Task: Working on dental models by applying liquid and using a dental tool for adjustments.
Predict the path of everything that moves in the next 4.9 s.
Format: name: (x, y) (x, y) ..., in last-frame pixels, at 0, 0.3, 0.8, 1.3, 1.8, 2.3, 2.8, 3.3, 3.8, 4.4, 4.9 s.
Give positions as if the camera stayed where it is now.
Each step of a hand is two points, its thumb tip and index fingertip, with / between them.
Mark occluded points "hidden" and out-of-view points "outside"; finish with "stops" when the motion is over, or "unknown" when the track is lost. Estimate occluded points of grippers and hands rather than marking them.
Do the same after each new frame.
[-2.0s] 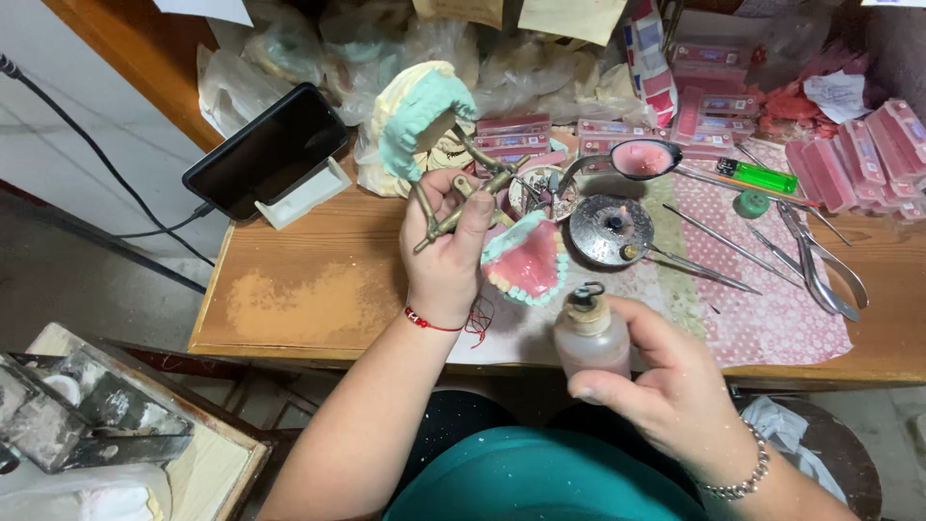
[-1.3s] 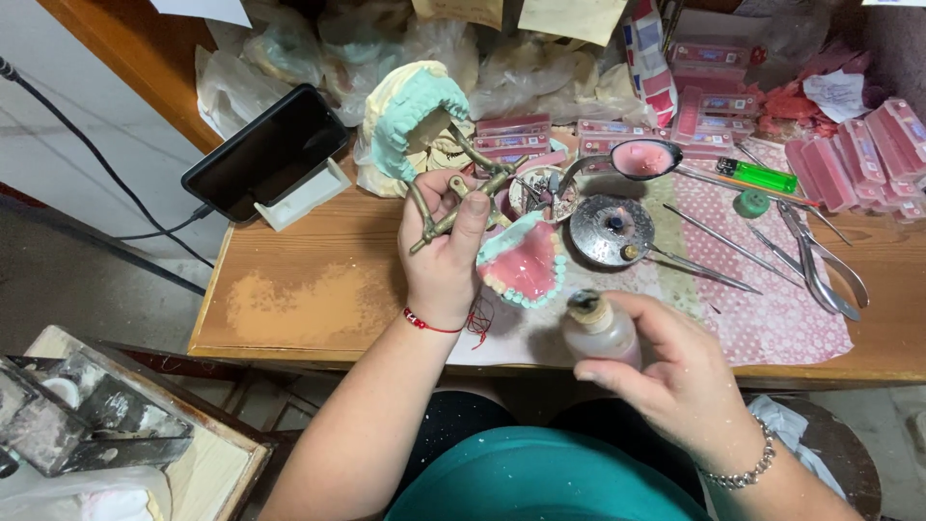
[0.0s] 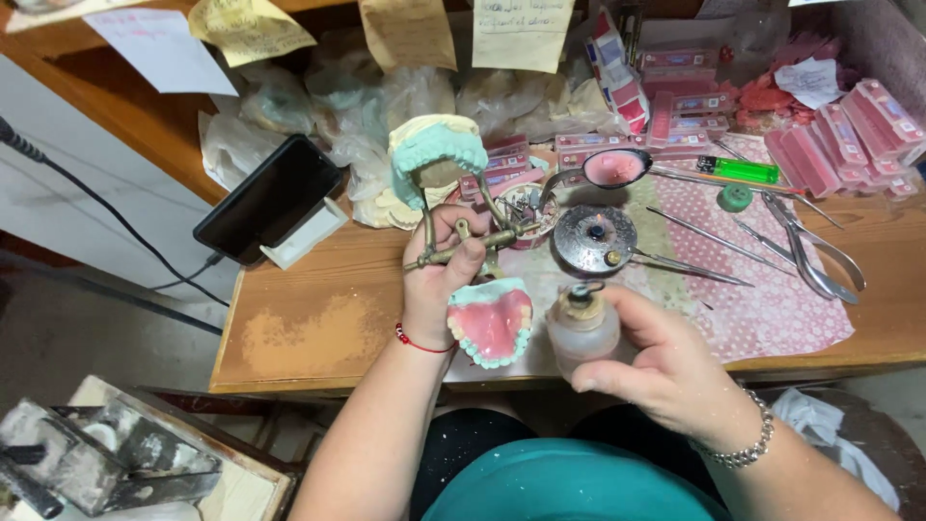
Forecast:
metal articulator with teal dental models: (466, 246) (464, 244) (460, 244) (479, 242) (489, 240) (492, 236) (494, 233) stops
translucent plastic alcohol torch bottle: (583, 333) (595, 354) outside (898, 272) stops
pointed metal wax carver: (692, 269) (692, 269) (692, 269) (687, 270) (724, 251) (667, 227) (676, 226) (681, 227) (682, 225) (682, 226) (657, 273)
left hand: (478, 241)/(478, 226) (473, 239)/(481, 231) (488, 243)/(475, 235) (505, 243)/(486, 234) (511, 244)/(490, 226) (513, 239)/(492, 223) (514, 237)/(488, 223) (513, 236)/(489, 222) (514, 237)/(491, 222) (517, 237)/(494, 228) (517, 238)/(495, 231)
right hand: (574, 376)/(571, 322) (590, 393)/(579, 339) (922, 270)/outside (727, 283)/(727, 283) (675, 301)/(694, 237) (673, 211)/(649, 219) (688, 211)/(664, 220) (695, 211)/(668, 220) (696, 209)/(668, 219) (695, 210)/(667, 220) (670, 280)/(645, 272)

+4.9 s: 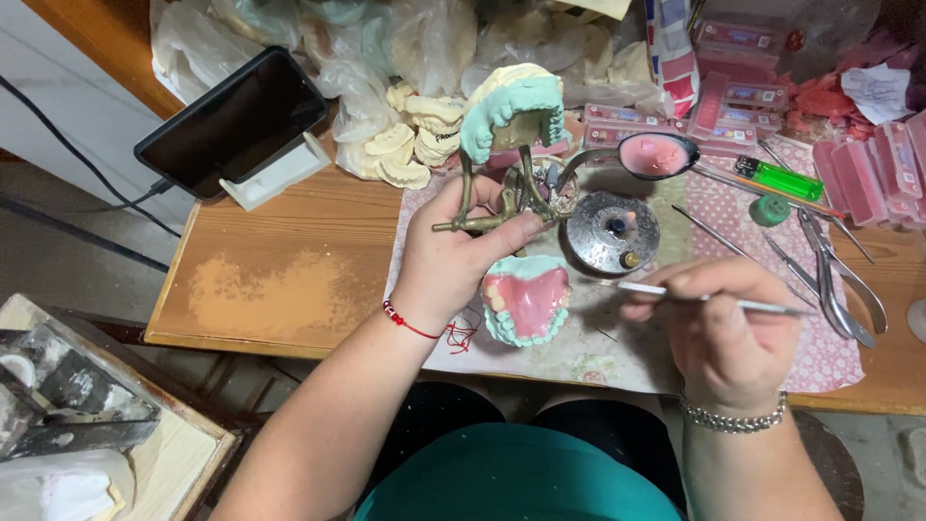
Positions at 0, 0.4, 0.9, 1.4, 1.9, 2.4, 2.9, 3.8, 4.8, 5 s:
pointed metal wax carver: (702, 298) (675, 323) (683, 316) (679, 325) (689, 322) (699, 335) (688, 339) (768, 309) (746, 295) (746, 295)
right hand: (712, 307)/(680, 290) (686, 332)/(653, 318) (703, 333)/(675, 315) (690, 337)/(667, 324) (698, 335)/(680, 316) (713, 346)/(692, 334) (693, 352)/(678, 339) (775, 330)/(743, 309) (914, 312)/(912, 293) outside

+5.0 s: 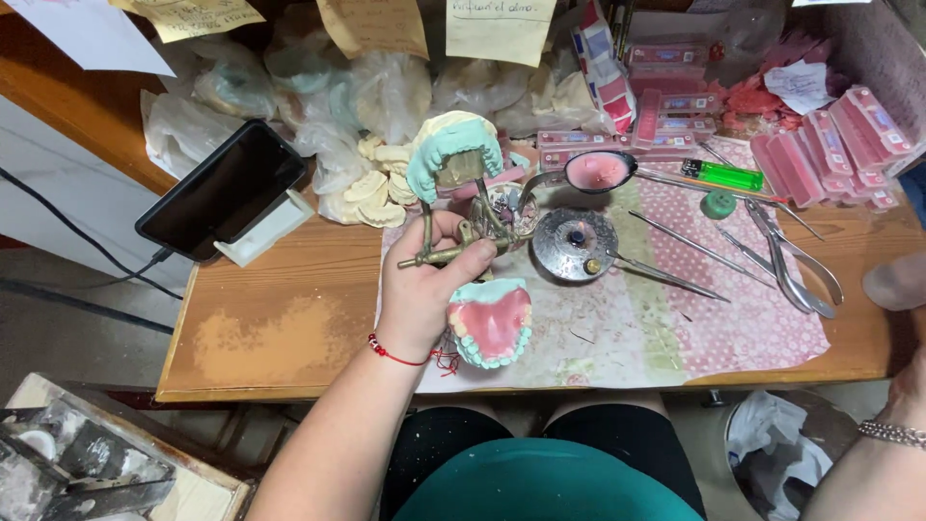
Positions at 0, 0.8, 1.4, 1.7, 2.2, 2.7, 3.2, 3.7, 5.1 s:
metal articulator with teal dental models: (467, 246) (450, 243) (438, 240) (440, 240) (444, 240) (459, 252) (425, 273) (417, 287) (417, 293)
translucent plastic alcohol torch bottle: (897, 282) (589, 338) (535, 366) (541, 350) (558, 345) (632, 326) (578, 361) (517, 374) (487, 403)
left hand: (490, 246)/(469, 237) (465, 230)/(461, 234) (451, 227)/(450, 233) (453, 227)/(454, 233) (455, 228)/(457, 228) (461, 268)/(460, 220) (427, 304)/(420, 254) (411, 316)/(400, 265) (402, 327)/(415, 271)
right hand: (883, 276)/(900, 262) (566, 380)/(588, 311) (511, 409)/(527, 319) (517, 391)/(534, 308) (540, 386)/(557, 305) (602, 365)/(634, 285) (567, 386)/(593, 307) (528, 396)/(550, 316) (515, 376)/(547, 313)

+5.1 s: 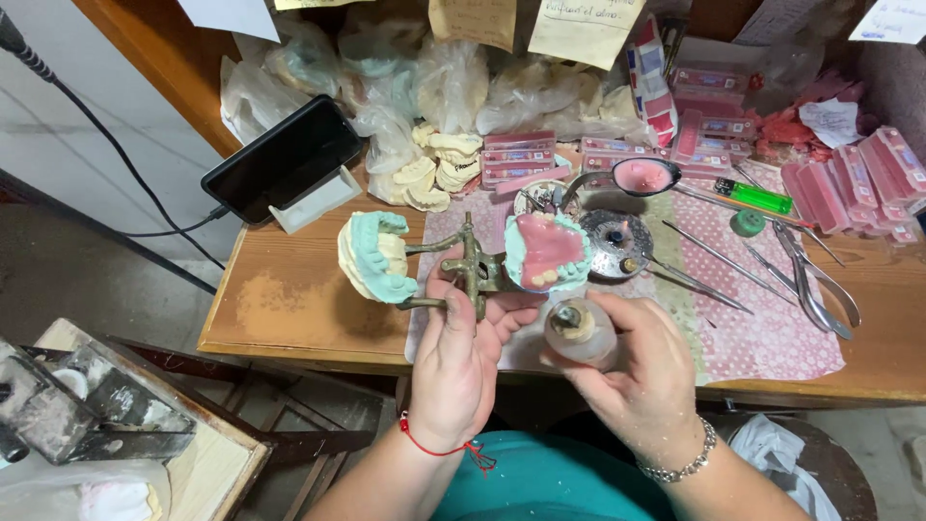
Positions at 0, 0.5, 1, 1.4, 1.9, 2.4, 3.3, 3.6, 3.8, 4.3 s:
metal articulator with teal dental models: (469, 266) (475, 270) (494, 277) (516, 284) (521, 300) (495, 299) (483, 328) (516, 334) (535, 335) (537, 341)
translucent plastic alcohol torch bottle: (582, 334) (820, 295) (907, 302) (875, 305) stops
left hand: (455, 294)/(466, 248) (450, 294)/(477, 248) (470, 297)/(494, 264) (536, 329)/(540, 317) (528, 320)/(517, 253) (521, 322)/(498, 267) (573, 345)/(468, 282) (554, 337)/(506, 291) (496, 330)/(513, 235) (535, 341)/(544, 280)
right hand: (551, 356)/(588, 299) (765, 301)/(844, 273) (901, 301)/(920, 282) (781, 368)/(789, 370) (528, 506)/(519, 468) (522, 515)/(498, 408) (516, 489)/(500, 402) (568, 500)/(544, 415) (594, 494)/(570, 405) (588, 466)/(584, 389)

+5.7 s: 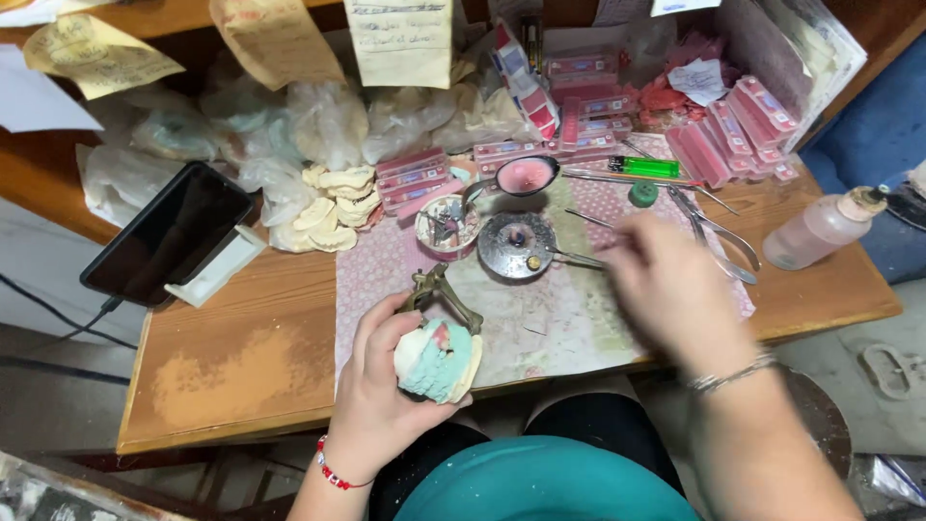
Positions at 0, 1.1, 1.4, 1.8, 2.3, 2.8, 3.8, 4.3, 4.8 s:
long thin metal dental spatula: (615, 227) (505, 302) (492, 289) (487, 295) (488, 291) (494, 285) (491, 297) (487, 307) (485, 311)
left hand: (469, 401)/(415, 318) (461, 396)/(411, 310) (459, 386)/(409, 308) stops
right hand: (610, 267)/(614, 240) (483, 318)/(485, 316) (480, 316)/(496, 306) (477, 319)/(492, 310) (477, 320)/(488, 314) (479, 316)/(491, 311) (476, 325)/(490, 317) (472, 332)/(483, 329) (477, 329)/(487, 328)

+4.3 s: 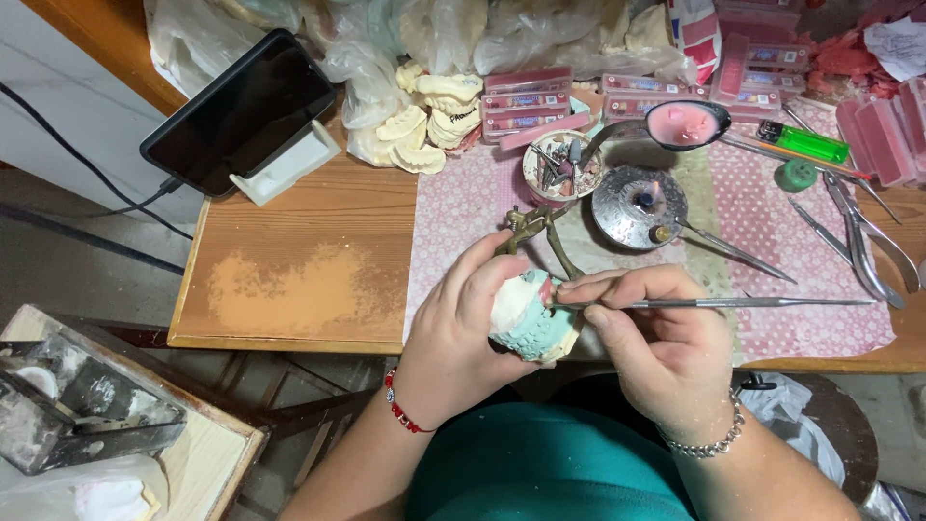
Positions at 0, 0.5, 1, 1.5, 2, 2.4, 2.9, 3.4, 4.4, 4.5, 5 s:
metal articulator with teal dental models: (535, 291) (533, 291) (534, 291) (536, 292) (535, 292) (536, 291) (537, 295) (550, 303) (572, 292) (573, 291) (586, 276)
long thin metal dental spatula: (715, 302) (717, 309) (715, 302) (710, 242) (776, 229) (678, 211) (741, 216) (919, 35) (883, 154) (903, 216) (755, 364)
left hand: (546, 356)/(521, 263) (546, 354)/(521, 262) (547, 358)/(521, 263) (544, 360)/(520, 262) (545, 362)/(520, 262) (548, 366)/(521, 261) (546, 366)/(519, 264) (564, 359)/(544, 254) (573, 359)/(564, 242) (583, 357)/(558, 246) (607, 334)/(566, 252)
right hand: (598, 307)/(614, 307) (608, 306)/(623, 307) (605, 299)/(615, 303) (603, 274)/(619, 268) (649, 263)/(671, 252) (596, 262)/(610, 248) (653, 262)/(674, 248) (778, 103)/(801, 86) (831, 157)/(894, 151) (786, 218)/(840, 213) (645, 316)/(673, 321)

